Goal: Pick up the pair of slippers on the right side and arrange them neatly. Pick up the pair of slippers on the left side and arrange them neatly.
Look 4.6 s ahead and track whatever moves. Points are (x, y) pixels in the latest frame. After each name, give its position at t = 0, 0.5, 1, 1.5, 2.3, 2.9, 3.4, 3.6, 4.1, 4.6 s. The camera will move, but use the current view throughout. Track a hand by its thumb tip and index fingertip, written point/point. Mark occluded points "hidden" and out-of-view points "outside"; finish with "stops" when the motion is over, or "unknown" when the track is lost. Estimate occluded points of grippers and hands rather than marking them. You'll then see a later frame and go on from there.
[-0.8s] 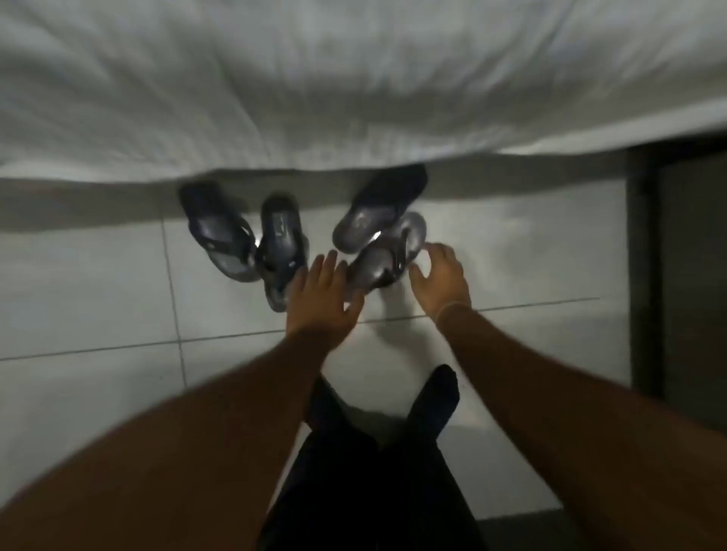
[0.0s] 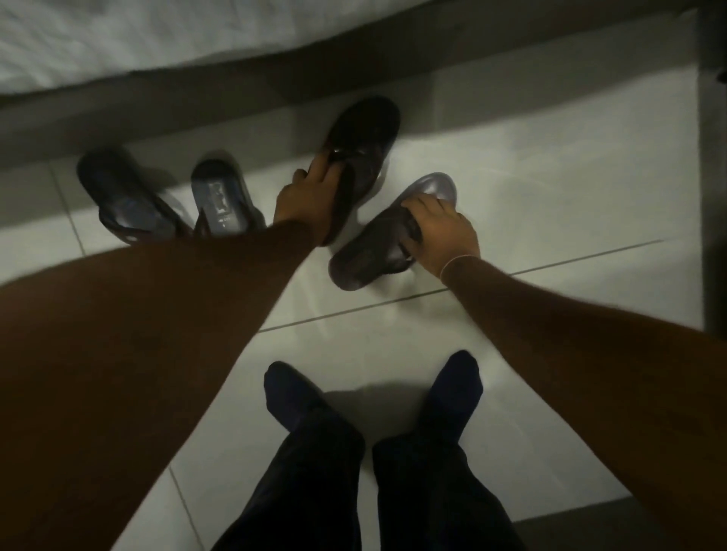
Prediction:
dark brown flip-flop: (356, 167) (353, 230) (359, 234) (363, 234) (369, 230) (349, 205) (362, 220) (363, 228) (363, 234) (360, 234)
dark brown flip-flop: (392, 233) (433, 246) (478, 271) (416, 224) (404, 187) (402, 209) (411, 205) (408, 209) (411, 223) (414, 221)
left hand: (322, 224)/(339, 169) (336, 270)/(341, 222) (352, 249)/(347, 236) (352, 242)/(347, 228) (321, 272)/(334, 261) (338, 219)/(332, 183) (351, 235)/(340, 214) (352, 243)/(343, 222) (352, 251)/(340, 229) (191, 220)/(194, 214)
right hand: (405, 241)/(410, 204) (444, 238)/(449, 217) (499, 261)/(508, 254) (415, 221)/(415, 188) (394, 224)/(392, 199) (387, 204)/(376, 192) (419, 219)/(435, 211) (418, 219)/(435, 208) (417, 234)/(435, 217) (321, 225)/(334, 204)

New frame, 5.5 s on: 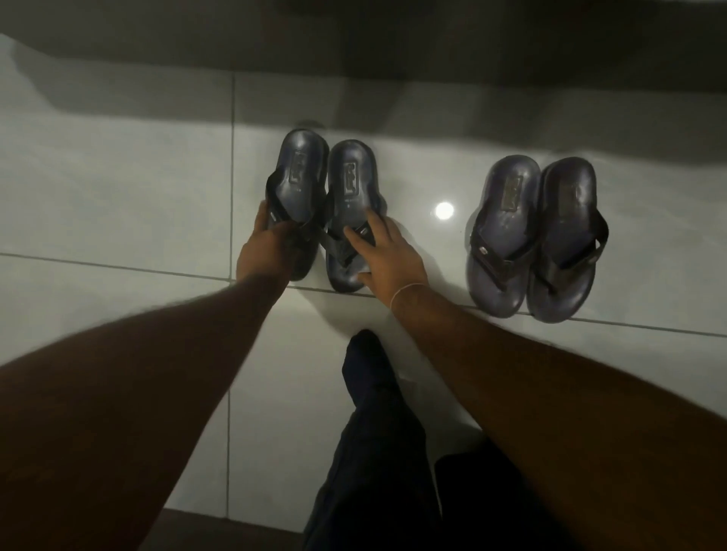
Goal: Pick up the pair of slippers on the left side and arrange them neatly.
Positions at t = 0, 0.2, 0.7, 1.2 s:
dark navy flip-flop: (295, 204) (280, 219) (278, 213) (278, 207)
dark navy flip-flop: (352, 216) (337, 224) (337, 214) (338, 209)
left hand: (301, 243)/(302, 227) (284, 261)/(284, 237) (287, 254)/(286, 232) (285, 248)/(285, 222)
right hand: (357, 274)/(347, 222) (347, 282)/(334, 229) (340, 275)/(333, 218) (342, 269)/(335, 212)

